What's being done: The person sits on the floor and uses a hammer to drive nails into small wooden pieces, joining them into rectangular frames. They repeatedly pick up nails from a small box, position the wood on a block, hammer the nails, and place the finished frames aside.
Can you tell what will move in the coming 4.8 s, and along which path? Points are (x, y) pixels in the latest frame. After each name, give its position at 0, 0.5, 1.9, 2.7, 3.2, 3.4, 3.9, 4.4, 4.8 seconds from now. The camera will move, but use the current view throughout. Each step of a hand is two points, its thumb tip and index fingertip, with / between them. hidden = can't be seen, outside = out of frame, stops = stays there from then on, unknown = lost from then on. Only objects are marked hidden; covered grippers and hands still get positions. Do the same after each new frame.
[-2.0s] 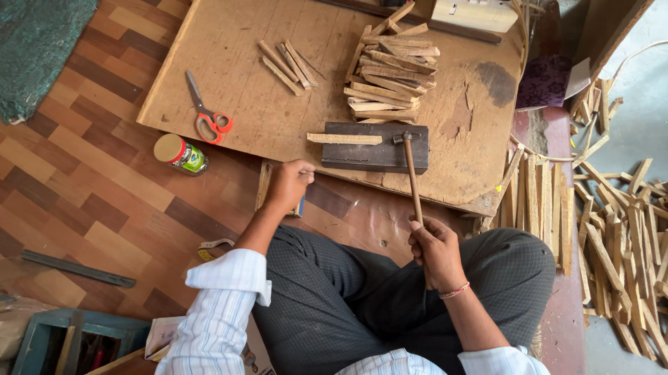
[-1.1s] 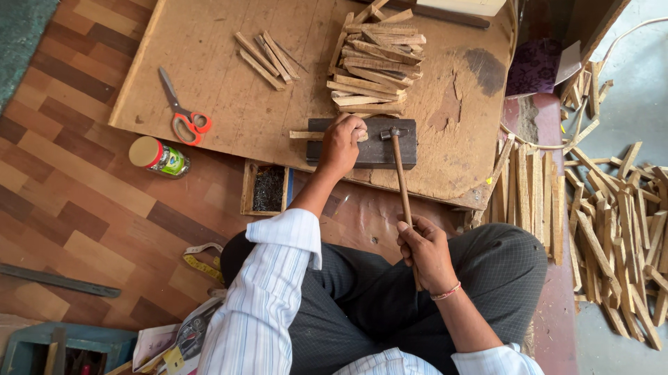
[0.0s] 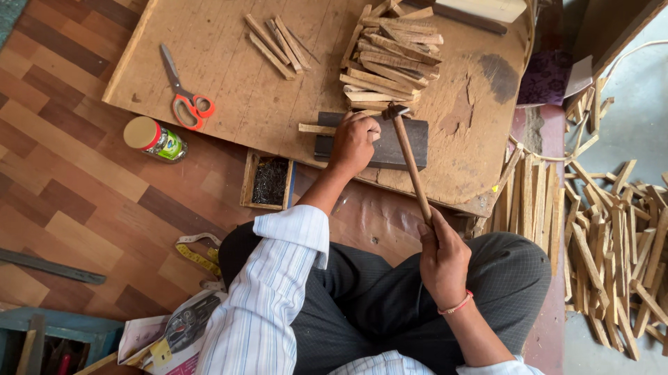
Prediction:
small hammer with wooden handle: (413, 173) (420, 171) (468, 155) (404, 182) (391, 195) (386, 194) (388, 191) (335, 201) (327, 202)
short wooden stick: (271, 56) (271, 56) (271, 56) (322, 142) (285, 166) stops
left hand: (374, 132)/(375, 132) (378, 130)/(378, 130) (423, 48)/(419, 17) (305, 152)/(309, 145) (281, 149)/(279, 151) (266, 193)/(268, 187) (261, 188)/(267, 185) (255, 199)/(255, 198) (253, 200)/(250, 198)
right hand: (422, 225)/(428, 206) (428, 224)/(434, 208) (462, 196)/(452, 192) (398, 212)/(396, 206) (393, 222)/(386, 218) (388, 223)/(382, 217) (386, 225)/(382, 223) (334, 223)/(334, 218) (325, 221)/(324, 217)

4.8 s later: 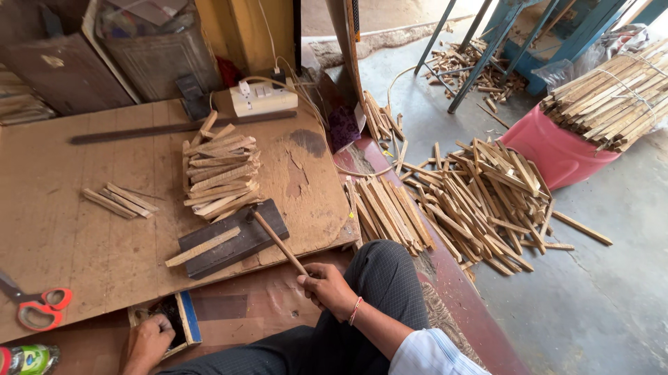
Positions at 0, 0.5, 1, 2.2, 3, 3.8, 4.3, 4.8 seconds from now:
small hammer with wooden handle: (286, 250) (278, 260) (279, 260) (285, 269) (276, 254) (277, 250) (281, 252) (282, 244)
short wooden stick: (204, 247) (204, 247) (204, 247) (210, 251) (211, 250) (213, 251) stops
left hand: (179, 323)/(174, 323) (154, 305)/(157, 299) (125, 302)/(130, 295) (234, 235)/(234, 233) (238, 235)/(238, 235) (240, 234)/(240, 234) (237, 238)/(235, 234) (234, 232)/(233, 231)
right hand: (300, 277)/(297, 274) (286, 279)/(285, 286) (286, 272)/(279, 280) (299, 292)/(291, 299) (299, 279)/(300, 266) (303, 280)/(302, 265) stops

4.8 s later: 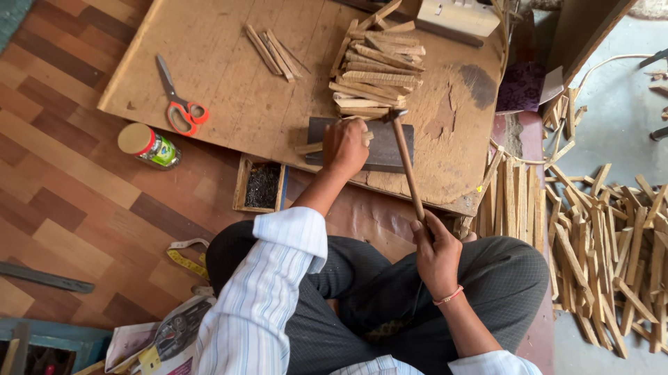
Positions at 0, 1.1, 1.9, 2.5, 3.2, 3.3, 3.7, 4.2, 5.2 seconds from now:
small hammer with wooden handle: (409, 174) (413, 195) (411, 200) (412, 198) (413, 190) (414, 187) (410, 196) (421, 180) (443, 170)
left hand: (362, 132)/(363, 132) (264, 203)/(273, 202) (353, 145)/(356, 137) (369, 141)/(373, 141) (376, 144)/(375, 144) (374, 142)/(375, 145) (372, 143)/(373, 142) (367, 145)/(369, 139) (370, 133)/(383, 127)
right hand: (415, 223)/(420, 211) (414, 235)/(411, 229) (411, 237)/(413, 229) (412, 237)/(413, 228) (420, 234)/(424, 223) (426, 235)/(432, 220) (421, 238)/(425, 226) (429, 236)/(437, 217) (443, 216)/(440, 210)

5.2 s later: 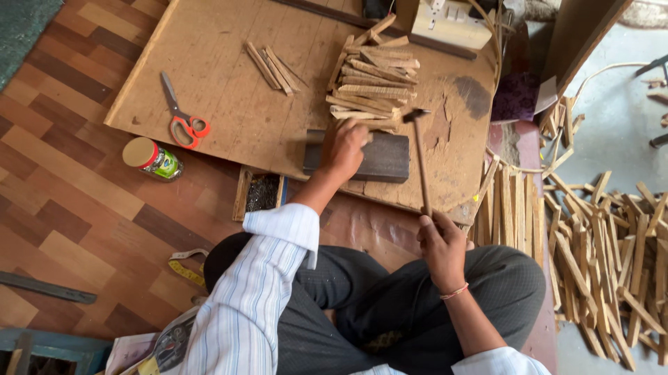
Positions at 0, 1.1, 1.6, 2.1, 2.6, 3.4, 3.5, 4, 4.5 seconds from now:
small hammer with wooden handle: (424, 175) (397, 181) (415, 186) (401, 204) (401, 205) (403, 205) (405, 206) (408, 211) (407, 216)
short wooden stick: (276, 72) (287, 71) (342, 169) stops
short wooden stick: (262, 66) (248, 78) (248, 86) stops
left hand: (355, 141)/(366, 135) (283, 90)/(278, 86) (309, 166)/(309, 165) (268, 214)/(272, 204) (260, 211)/(269, 210) (275, 185)/(277, 180) (284, 175)/(287, 169) (377, 162)/(379, 161) (374, 165)/(376, 164)
right hand: (424, 219)/(422, 213) (408, 222)/(407, 212) (419, 223)/(413, 219) (404, 231)/(395, 236) (404, 230)/(393, 231) (409, 230)/(401, 232) (411, 230)/(402, 232) (413, 238)/(403, 239) (413, 240)/(401, 240)

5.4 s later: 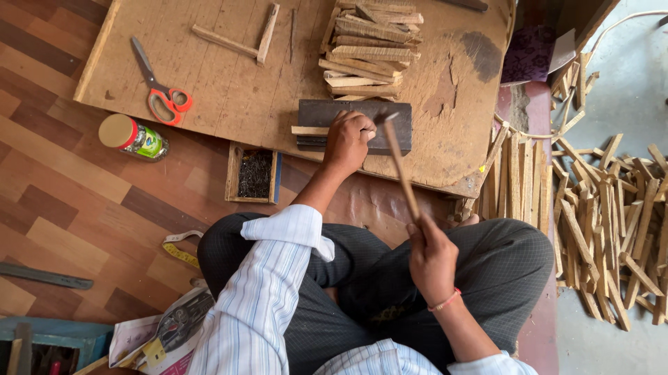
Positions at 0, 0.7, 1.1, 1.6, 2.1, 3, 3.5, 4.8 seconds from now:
small hammer with wooden handle: (404, 178) (408, 173) (407, 174) (394, 178) (395, 179) (399, 177) (399, 178) (393, 170)
short wooden stick: (330, 131) (332, 130) (330, 121) (326, 121) stops
left hand: (370, 130)/(369, 131) (369, 132)/(368, 124) (362, 107)/(363, 104) (294, 109)/(287, 114) (257, 187)/(264, 178) (298, 143)/(305, 139) (359, 118)/(361, 116) (359, 122)/(358, 123)
right hand: (412, 224)/(415, 213) (414, 222)/(419, 210) (409, 213)/(408, 205) (399, 216)/(400, 209) (398, 217)/(398, 211) (399, 216)/(397, 208) (399, 216)/(396, 210) (404, 215)/(408, 201)

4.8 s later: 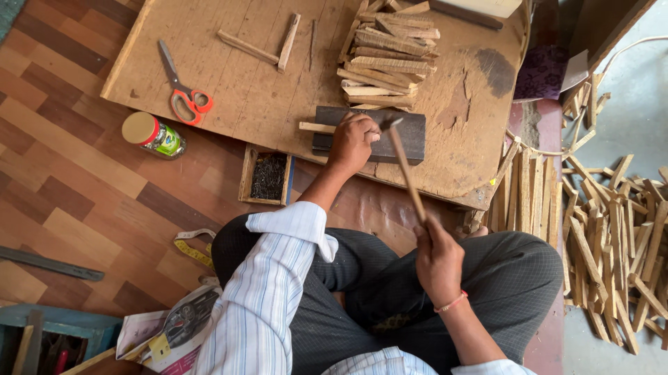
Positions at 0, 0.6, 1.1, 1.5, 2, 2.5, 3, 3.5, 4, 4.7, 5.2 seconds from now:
small hammer with wooden handle: (409, 181) (413, 172) (420, 172) (424, 177) (413, 176) (415, 184) (415, 185) (413, 187) (414, 190) stops
short wooden stick: (288, 42) (288, 42) (288, 42) (288, 42) (305, 38) (346, 132) (341, 134) stops
left hand: (376, 132)/(375, 133) (368, 138)/(371, 130) (362, 136)/(371, 130) (393, 80)/(404, 64) (292, 52)/(285, 43) (316, 131)/(320, 126) (274, 146)/(279, 154) (271, 183)/(278, 182) (282, 156)/(289, 150) (376, 132)/(379, 131) (376, 135)/(379, 134)
right hand: (419, 227)/(423, 213) (422, 219)/(428, 205) (424, 222)/(430, 207) (423, 219)/(421, 209) (415, 216)/(411, 211) (416, 223)/(410, 216) (414, 223)/(408, 217) (413, 223)/(406, 219) stops

